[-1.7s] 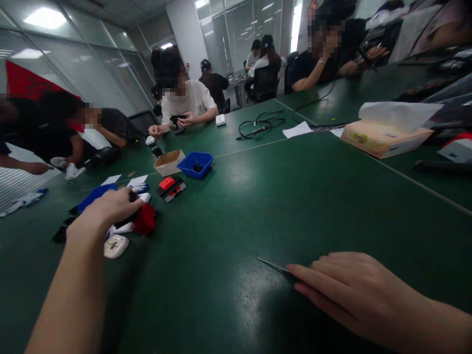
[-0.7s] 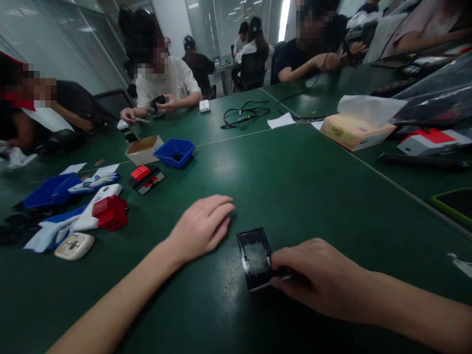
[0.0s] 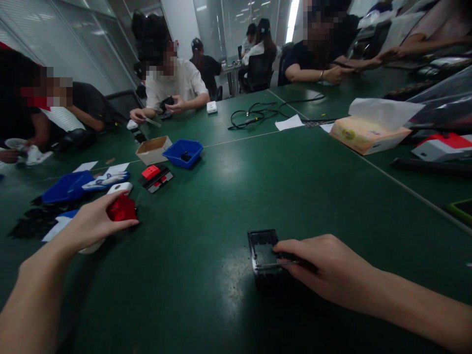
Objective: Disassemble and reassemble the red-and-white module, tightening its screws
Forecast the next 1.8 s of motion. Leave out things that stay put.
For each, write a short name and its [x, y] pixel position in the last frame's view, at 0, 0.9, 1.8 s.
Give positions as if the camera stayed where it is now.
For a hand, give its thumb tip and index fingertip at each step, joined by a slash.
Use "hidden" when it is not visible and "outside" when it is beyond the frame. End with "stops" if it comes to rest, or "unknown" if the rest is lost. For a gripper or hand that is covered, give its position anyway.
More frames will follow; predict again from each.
red module body: [122, 208] [238, 258] [238, 258]
small black clip strap: hidden [130, 213] [204, 221]
left hand: [137, 218]/[129, 191] [227, 279]/[221, 214] [207, 231]/[206, 235]

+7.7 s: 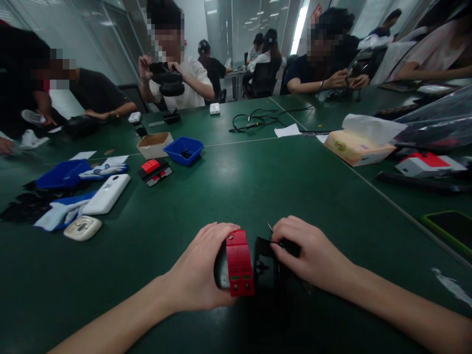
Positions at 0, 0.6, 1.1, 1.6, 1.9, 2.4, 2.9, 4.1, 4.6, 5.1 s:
red module body: [240, 263] [248, 272] [240, 268] [243, 288] [245, 281] [246, 269] [247, 265] [246, 263] [254, 289] [246, 275]
black rectangular frame: [266, 265] [285, 249] [279, 225] [275, 231] [274, 231] [276, 233] [247, 277] [248, 266] [252, 282] [256, 269]
left hand: [236, 290]/[242, 232] [239, 286]/[242, 239] [242, 308]/[246, 247] [241, 323]/[248, 263] [249, 307]/[251, 262] [244, 326]/[241, 231] [241, 311]/[239, 227] [248, 321]/[248, 242] [251, 348]/[249, 255] [247, 317]/[245, 258]
right hand: [276, 243]/[276, 250] [278, 221]/[276, 222] [285, 206]/[284, 213] [282, 211]/[276, 216] [282, 213]/[277, 217] [291, 253]/[284, 229] [281, 311]/[255, 290] [262, 299]/[252, 237] [262, 300]/[247, 244] [272, 291]/[257, 239]

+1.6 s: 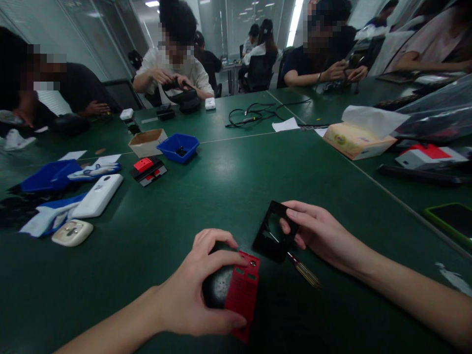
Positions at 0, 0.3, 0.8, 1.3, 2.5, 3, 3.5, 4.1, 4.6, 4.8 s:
red module body: [243, 295] [245, 287] [246, 273] [247, 268] [245, 267] [255, 296] [246, 280] [259, 279] [245, 271] [244, 271]
black rectangular frame: [276, 231] [275, 232] [277, 235] [246, 285] [247, 269] [252, 288] [256, 274] [242, 278] [230, 282] [229, 273]
left hand: [241, 330]/[248, 266] [250, 313]/[251, 265] [245, 332]/[239, 232] [242, 315]/[238, 228] [249, 327]/[247, 243] outside/[248, 262] [248, 322]/[245, 261] [240, 301]/[243, 247] [238, 312]/[247, 238] [216, 309]/[229, 229]
right hand: [282, 211]/[276, 215] [283, 212]/[277, 216] [293, 256]/[285, 230] [284, 321]/[256, 297] [264, 301]/[251, 238] [263, 302]/[246, 246] [274, 293]/[257, 240] [268, 308]/[259, 251] [270, 313]/[254, 269] [274, 306]/[258, 259]

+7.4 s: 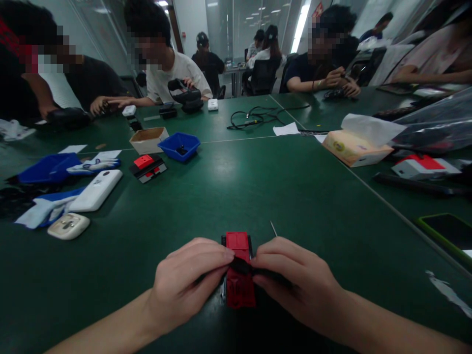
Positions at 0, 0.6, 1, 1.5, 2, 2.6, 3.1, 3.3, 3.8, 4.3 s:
red module body: [239, 270] [239, 270] [239, 270] [239, 270] [239, 270] [239, 270] [239, 270] [240, 267] [240, 266] [241, 256]
black rectangular frame: [225, 274] [225, 274] [225, 274] [225, 274] [225, 274] [225, 274] [225, 274] [227, 272] [224, 270] [225, 260]
small black clip strap: [242, 265] [238, 259] [239, 260] [238, 260] [238, 259] [239, 260] [240, 262] [239, 263] [236, 259] [239, 244]
left hand: [222, 266]/[240, 263] [223, 262]/[231, 255] [221, 267]/[229, 261] [221, 269]/[230, 261] [222, 266]/[229, 261] [223, 269]/[232, 268] [221, 275]/[230, 249] [230, 303]/[226, 233] [234, 308]/[232, 227] [244, 301]/[230, 224]
right hand: [261, 278]/[251, 269] [261, 266]/[252, 264] [262, 264]/[253, 266] [261, 266]/[251, 267] [260, 264]/[251, 264] [261, 266]/[253, 266] [262, 267]/[251, 267] [265, 269]/[251, 262] [252, 297]/[239, 263] [256, 283]/[243, 244]

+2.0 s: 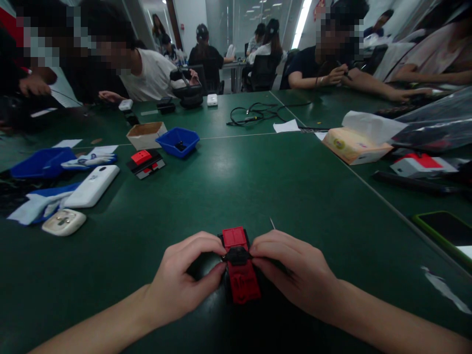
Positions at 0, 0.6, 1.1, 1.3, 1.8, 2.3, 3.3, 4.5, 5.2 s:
red module body: [240, 266] [240, 266] [240, 266] [240, 264] [240, 263] [241, 253] [240, 254] [247, 255] [243, 247]
black rectangular frame: [227, 274] [227, 274] [227, 274] [228, 269] [225, 266] [226, 256] [226, 268] [231, 263] [232, 249]
small black clip strap: [237, 256] [240, 257] [240, 259] [239, 259] [236, 256] [240, 241] [239, 244] [251, 240] [252, 238]
left hand: [221, 263]/[228, 257] [223, 266]/[232, 265] [220, 272]/[230, 246] [229, 300]/[226, 229] [233, 304]/[232, 223] [243, 297]/[230, 220] [229, 248]/[229, 250] [227, 274]/[240, 236] [225, 264]/[227, 229]
right hand: [259, 260]/[251, 261] [261, 262]/[253, 262] [262, 263]/[251, 264] [265, 266]/[251, 258] [251, 293]/[238, 260] [255, 279]/[243, 241] [251, 276]/[240, 239] [259, 247]/[249, 238] [262, 244]/[252, 235]

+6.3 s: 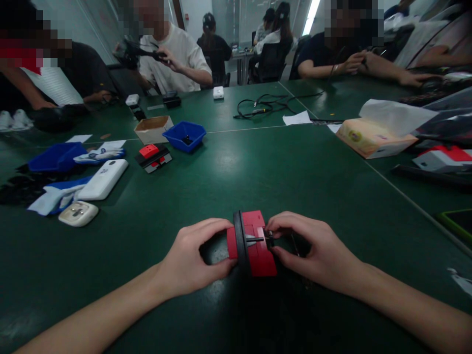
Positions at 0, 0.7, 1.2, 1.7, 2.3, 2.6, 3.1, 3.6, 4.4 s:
small black clip strap: [265, 238] [266, 239] [266, 238] [266, 241] [269, 240] [272, 243] [272, 244] [273, 247] [265, 245]
left hand: [230, 257]/[237, 230] [231, 254]/[237, 229] [232, 255]/[238, 229] [233, 259]/[240, 233] [235, 258]/[239, 231] [237, 262]/[238, 230] [236, 263]/[240, 232] [237, 266]/[240, 232] [237, 258]/[240, 222]
right hand: [278, 246]/[269, 236] [276, 246]/[266, 236] [275, 245]/[266, 237] [275, 248]/[265, 240] [278, 244]/[267, 237] [281, 249]/[270, 241] [281, 248]/[270, 240] [279, 258]/[273, 244] [272, 253]/[264, 241]

